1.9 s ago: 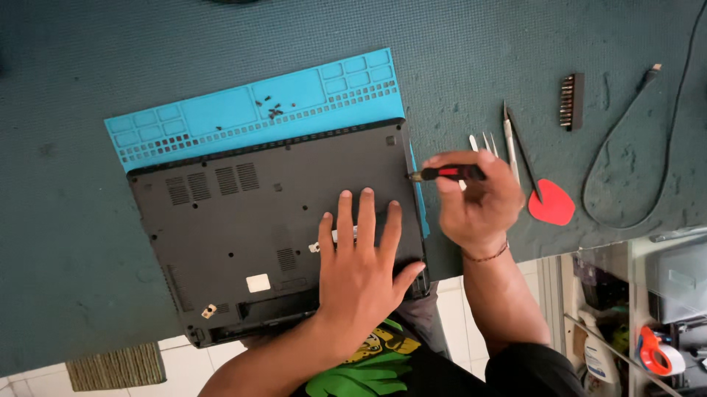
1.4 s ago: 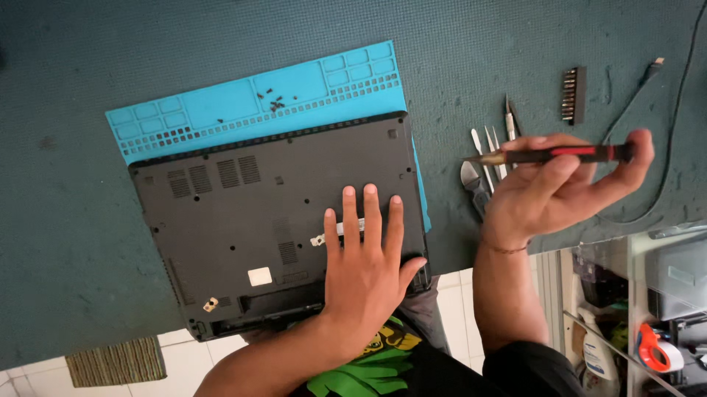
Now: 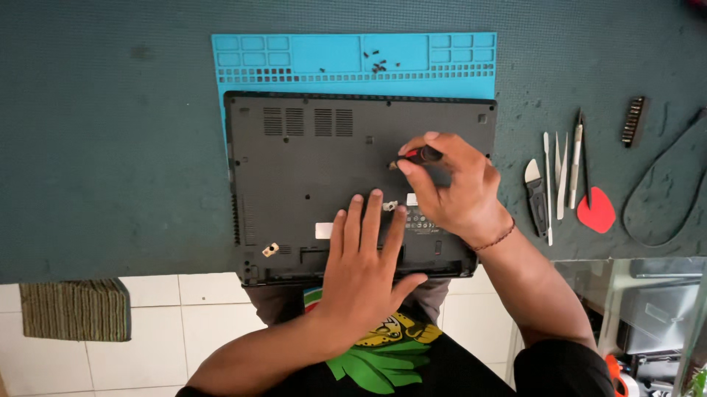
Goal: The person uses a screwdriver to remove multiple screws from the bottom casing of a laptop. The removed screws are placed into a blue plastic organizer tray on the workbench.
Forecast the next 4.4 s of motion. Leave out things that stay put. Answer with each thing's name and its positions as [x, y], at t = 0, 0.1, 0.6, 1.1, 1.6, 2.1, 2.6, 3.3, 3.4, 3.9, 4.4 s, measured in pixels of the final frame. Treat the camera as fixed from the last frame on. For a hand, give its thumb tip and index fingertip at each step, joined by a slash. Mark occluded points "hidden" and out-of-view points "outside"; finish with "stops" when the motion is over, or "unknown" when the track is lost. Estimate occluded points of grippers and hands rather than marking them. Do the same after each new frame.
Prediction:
black and red screwdriver: [416, 157] [415, 156] [408, 166] [385, 167] [387, 170] hidden hidden [389, 166] stops
left hand: [425, 277]/[403, 210] [424, 274]/[402, 210] [444, 312]/[430, 258] [428, 285]/[408, 223] [439, 296]/[420, 235] [411, 261]/[397, 211] stops
right hand: [406, 164]/[433, 139] [405, 165]/[433, 140] [394, 166]/[429, 177] [392, 172]/[418, 180] [375, 190]/[408, 165] [380, 168]/[418, 162] [387, 167]/[418, 177] [384, 169]/[413, 168] [395, 166]/[408, 174] [409, 182]/[398, 177] [388, 175]/[410, 172]

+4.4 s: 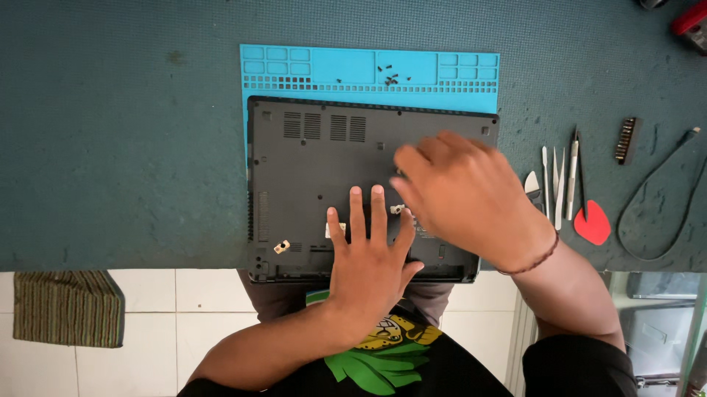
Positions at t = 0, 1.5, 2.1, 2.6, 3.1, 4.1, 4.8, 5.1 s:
black and red screwdriver: [400, 171] [402, 170] hidden hidden hidden [406, 176] [481, 165] [480, 180]
left hand: [419, 263]/[405, 212] [419, 262]/[405, 212] [420, 262]/[411, 209] [419, 262]/[410, 205] [420, 263]/[410, 210] [422, 262]/[406, 213] [421, 265]/[408, 212] [413, 242]/[392, 195]
right hand: [399, 178]/[420, 175] [394, 175]/[420, 166] [424, 181]/[407, 173] [402, 176]/[416, 172] [426, 184]/[410, 172] [420, 178]/[407, 175] [476, 170]/[495, 146] [481, 173]/[506, 146]

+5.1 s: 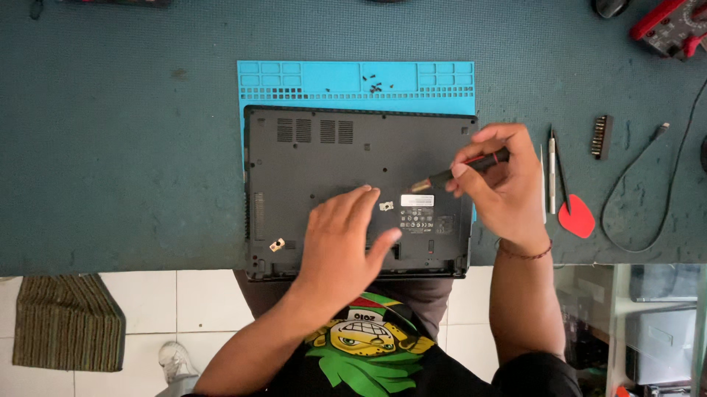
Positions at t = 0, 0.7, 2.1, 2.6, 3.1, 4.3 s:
black and red screwdriver: [457, 172] [449, 183] [420, 179] [368, 178] [296, 192] hidden
left hand: [399, 234]/[379, 192] [374, 209]/[377, 211] [303, 201]/[310, 125] [306, 196]/[307, 134] [307, 201]/[311, 135] [306, 204]/[311, 136]
right hand: [458, 165]/[478, 139] [456, 172]/[469, 168] [420, 170]/[439, 168] [362, 173]/[381, 167] [299, 187]/[318, 204] [299, 204]/[315, 210]

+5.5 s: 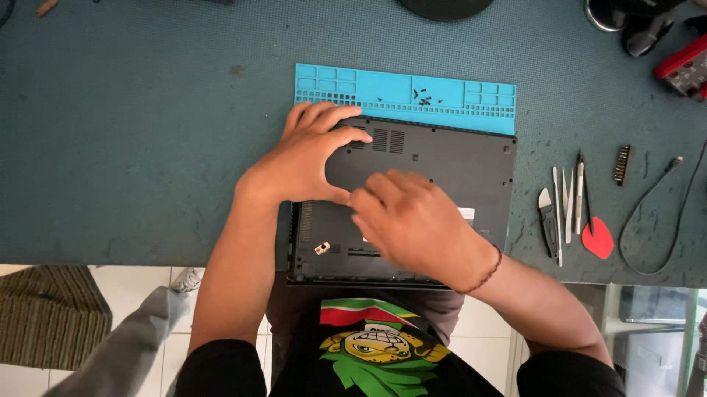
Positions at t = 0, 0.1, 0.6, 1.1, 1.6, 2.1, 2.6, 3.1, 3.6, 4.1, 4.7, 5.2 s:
black and red screwdriver: hidden hidden hidden hidden hidden hidden hidden [356, 200] [361, 202] [376, 203] [453, 190] [482, 189]
small black screw: hidden hidden hidden hidden hidden hidden hidden hidden hidden hidden [400, 192] [410, 170]
left hand: [352, 205]/[363, 144] [354, 210]/[363, 143] [352, 204]/[362, 143] [360, 207]/[363, 143] [354, 208]/[362, 143] [354, 207]/[361, 142] [354, 207]/[362, 143] [353, 205]/[362, 142] [353, 207]/[362, 143] [353, 207]/[362, 142] [382, 207]/[382, 166] [409, 172]/[399, 175]
right hand: [354, 210]/[365, 208] [356, 201]/[371, 201] [366, 205]/[364, 214] [357, 206]/[359, 212] [357, 200]/[371, 208] [362, 194]/[378, 209] [365, 202]/[370, 213] [353, 203]/[369, 205] [368, 198]/[376, 205] [371, 195]/[379, 199] [468, 176]/[469, 180] [505, 178]/[504, 182]

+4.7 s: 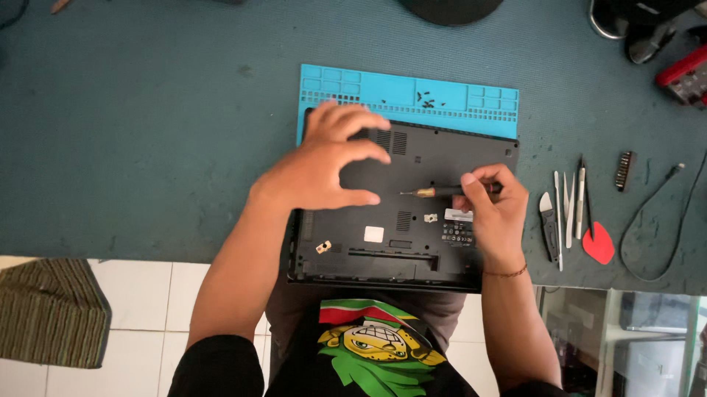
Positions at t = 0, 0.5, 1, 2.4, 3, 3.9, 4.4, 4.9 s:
black and red screwdriver: [453, 191] [482, 190] [513, 175] [435, 187] [325, 154] [314, 157] [309, 159] [313, 155]
small black screw: [401, 193] [411, 171] hidden hidden hidden hidden hidden hidden
left hand: [382, 206]/[383, 166] [410, 173]/[400, 175] [421, 90]/[416, 89] [312, 123]/[320, 114] [295, 169]/[308, 115] [290, 166]/[306, 119] [294, 167]/[311, 118] [300, 167]/[311, 116]
right hand: [468, 178]/[470, 181] [505, 180]/[504, 184] [533, 169]/[528, 176] [442, 179]/[455, 179] [315, 148]/[332, 149] [286, 162]/[295, 164] [310, 176]/[298, 177] [302, 162]/[296, 163]

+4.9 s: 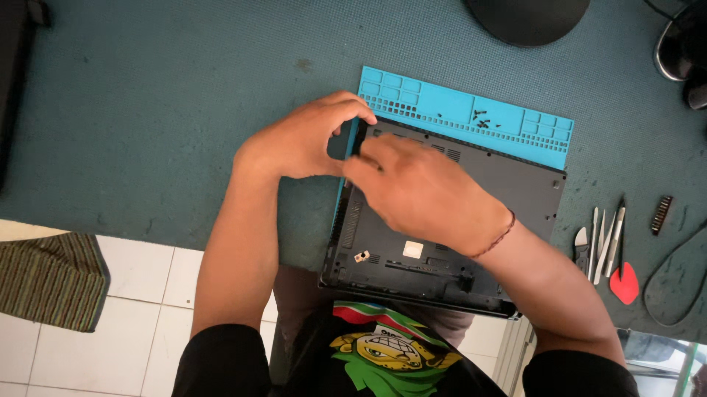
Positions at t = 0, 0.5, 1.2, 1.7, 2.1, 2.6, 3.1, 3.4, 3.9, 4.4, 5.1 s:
right hand: [365, 173]/[359, 173] [355, 183]/[360, 172] [363, 177]/[349, 176] [367, 180]/[360, 182] [368, 180]/[352, 181] [354, 172]/[362, 170] [359, 169]/[362, 175] [362, 164]/[371, 168] [368, 174]/[359, 173] [352, 172]/[367, 162] [364, 164]/[372, 166]

